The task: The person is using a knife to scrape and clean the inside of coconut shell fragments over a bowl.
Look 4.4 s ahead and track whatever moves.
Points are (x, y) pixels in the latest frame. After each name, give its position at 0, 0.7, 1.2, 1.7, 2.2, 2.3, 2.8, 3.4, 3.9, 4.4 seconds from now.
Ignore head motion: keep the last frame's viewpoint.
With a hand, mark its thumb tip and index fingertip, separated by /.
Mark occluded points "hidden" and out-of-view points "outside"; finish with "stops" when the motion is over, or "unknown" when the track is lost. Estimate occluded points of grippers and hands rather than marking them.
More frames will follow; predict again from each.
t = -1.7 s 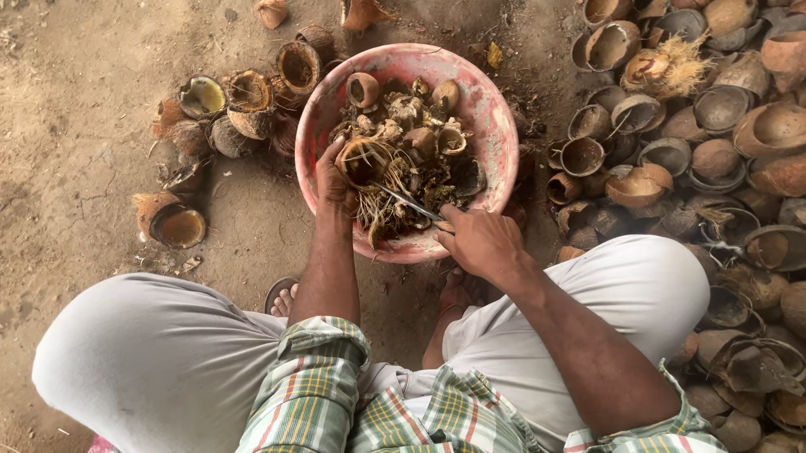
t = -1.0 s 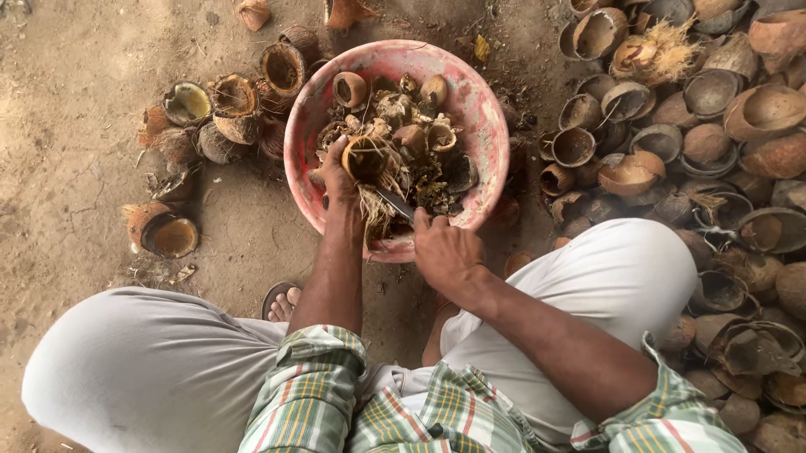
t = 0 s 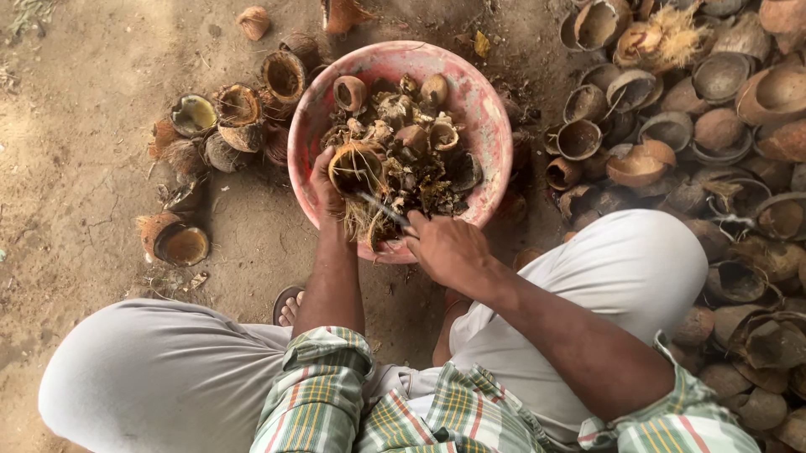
fibrous coconut shell half: (354, 167) (361, 164) (338, 163) (338, 169) (344, 168) (345, 166) (349, 170) (346, 174) (330, 168) (335, 181)
knife with dark handle: (394, 216) (395, 201) (408, 189) (400, 194) (415, 192) (415, 191) (401, 200) (396, 211) (398, 194) (394, 210)
left hand: (319, 158)/(342, 149) (330, 147)/(344, 140) (313, 136)/(331, 130) (310, 154)/(326, 147) (324, 151)/(343, 145) (323, 150)/(341, 140) (325, 157)/(341, 146) (328, 162)/(351, 150) (324, 158)/(343, 148) (313, 155)/(328, 148)
right hand: (409, 241)/(420, 230) (397, 221)/(405, 211) (429, 222)/(443, 208) (425, 224)/(440, 212) (433, 212)/(450, 203) (430, 211)/(447, 199) (419, 224)/(436, 228) (414, 229)/(425, 239) (411, 218)/(426, 206) (408, 233)/(421, 234)

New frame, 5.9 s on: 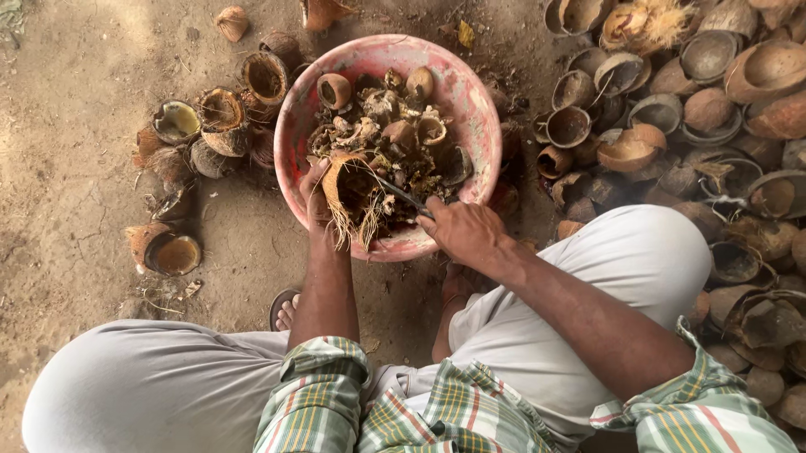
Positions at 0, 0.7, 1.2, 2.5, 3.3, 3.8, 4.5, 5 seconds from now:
fibrous coconut shell half: (350, 184) (335, 165) (342, 169) (350, 183) (345, 181) (356, 192) (342, 177) (343, 167)
left hand: (320, 147)/(319, 140) (310, 152)/(299, 133) (314, 164)/(317, 140) (322, 158)/(336, 146) (322, 156)/(337, 150) (348, 166)/(350, 160) (329, 153)/(339, 148) (316, 145)/(315, 131)
right hand: (422, 218)/(438, 217) (423, 211)/(442, 206) (419, 218)/(437, 215) (420, 217)/(439, 207) (420, 216)/(439, 212) (426, 221)/(443, 216) (427, 213)/(445, 201) (426, 214)/(446, 201)

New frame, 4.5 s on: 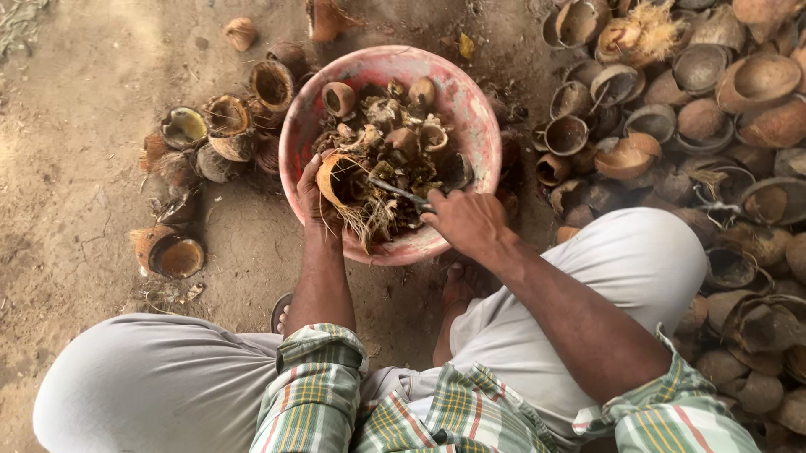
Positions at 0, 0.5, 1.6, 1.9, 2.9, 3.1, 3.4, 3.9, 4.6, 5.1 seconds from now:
fibrous coconut shell half: (343, 180) (344, 171) (333, 167) (332, 160) (327, 136) (324, 152) (336, 161) (336, 171) (343, 167) (326, 172)
knife with dark handle: (407, 195) (409, 194) (394, 199) (407, 178) (403, 159) (381, 189) (379, 202) (380, 213) (378, 214) (373, 217)
left hand: (330, 156)/(340, 152) (318, 149)/(317, 134) (305, 148)/(309, 136) (301, 151)/(297, 142) (298, 139)/(300, 129) (294, 157)/(300, 144) (307, 156)/(315, 140) (309, 156)/(319, 143) (308, 158)/(330, 144) (293, 170)/(312, 145)
right hand: (426, 217)/(444, 205) (425, 218)/(445, 206) (412, 219)/(427, 205) (424, 209)/(444, 200) (409, 200)/(420, 203) (409, 225)/(422, 227) (411, 238)/(419, 216) (407, 244)/(401, 215) (385, 236)/(388, 214) (399, 251)/(397, 223)

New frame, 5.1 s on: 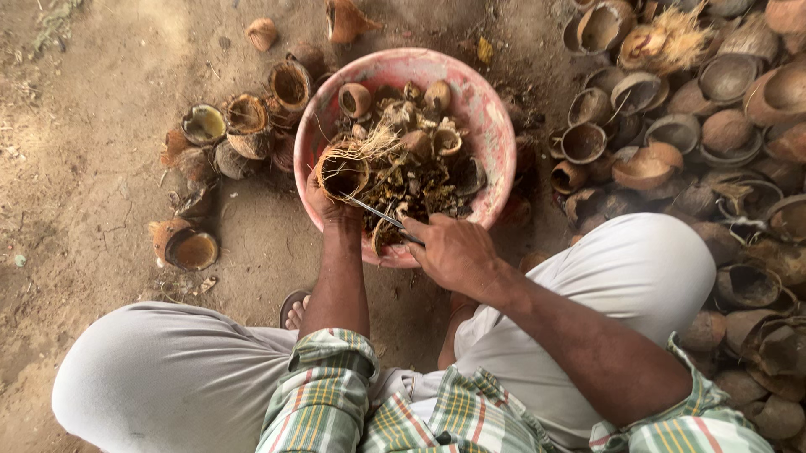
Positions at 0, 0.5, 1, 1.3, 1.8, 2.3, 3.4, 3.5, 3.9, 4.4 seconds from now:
fibrous coconut shell half: (341, 174) (346, 175) (338, 170) (342, 169) (352, 166) (342, 165) (351, 160) (347, 159) (351, 161) (343, 163)
knife with dark handle: (385, 218) (384, 223) (375, 211) (385, 218) (388, 213) (394, 212) (391, 201) (392, 197) (389, 199) (384, 212)
left hand: (309, 170)/(328, 147) (315, 169)/(333, 147) (315, 161)/(332, 139) (311, 160)/(327, 139) (323, 153)/(334, 139) (312, 153)/(324, 140) (328, 152)/(341, 136) stops
right hand: (410, 252)/(409, 224) (396, 249)/(403, 233) (385, 233)/(389, 216) (408, 251)/(408, 224) (409, 239)/(412, 217) (411, 244)/(411, 217) (406, 225)/(414, 209) (408, 229)/(412, 208) (407, 224)/(410, 206) (399, 240)/(401, 214)

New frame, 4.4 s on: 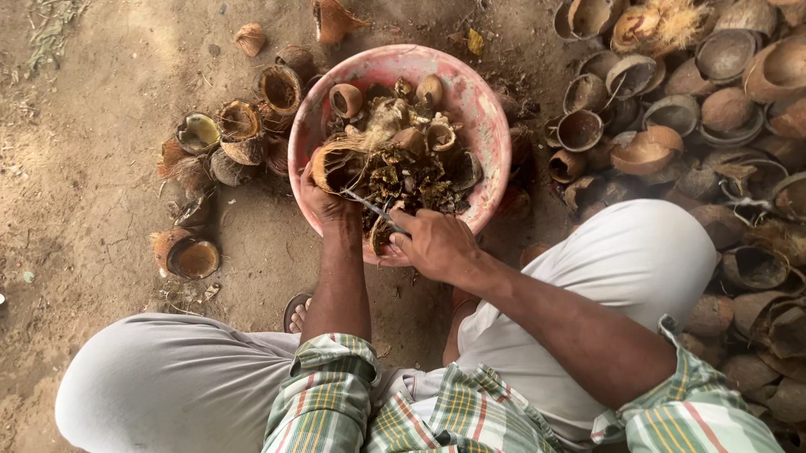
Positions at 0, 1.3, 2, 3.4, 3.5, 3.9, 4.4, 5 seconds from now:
fibrous coconut shell half: (338, 166) (336, 163) (351, 151) (340, 163) (339, 164) (346, 163) (354, 161) (355, 168)
knife with dark handle: (379, 213) (378, 202) (397, 213) (385, 190) (393, 178) (395, 188) (406, 183) (400, 182)
left hand: (318, 154)/(329, 139) (319, 150)/(325, 137) (329, 140)/(338, 125) (319, 152)/(329, 136) (319, 150)/(329, 137) (321, 148)/(331, 140) (324, 157)/(334, 151) (332, 174)/(342, 154)
right hand: (395, 240)/(396, 214) (388, 225)/(395, 207) (407, 234)/(408, 205) (412, 215)/(415, 193) (414, 203)/(421, 184) (418, 213)/(426, 204) (427, 208)/(429, 190) (422, 209)/(429, 193)

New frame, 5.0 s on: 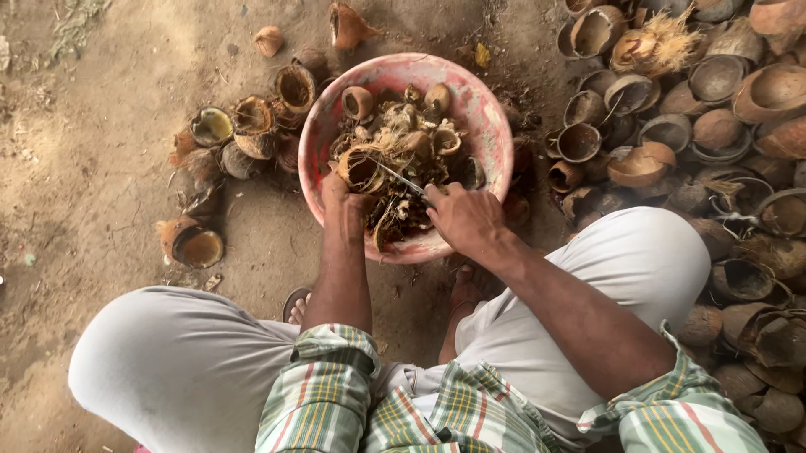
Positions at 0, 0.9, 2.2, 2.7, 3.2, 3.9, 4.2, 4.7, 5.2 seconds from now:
knife with dark handle: (407, 182) (390, 212) (402, 202) (408, 190) (401, 209) (410, 180) (407, 181) (411, 180) (399, 193)
right hand: (427, 210)/(434, 195) (411, 241)/(411, 221) (421, 228)/(427, 216) (428, 222)/(433, 202) (419, 235)/(419, 220) (432, 210)/(431, 182) (431, 214)/(432, 186) (430, 211)/(433, 185) (420, 222)/(422, 202)

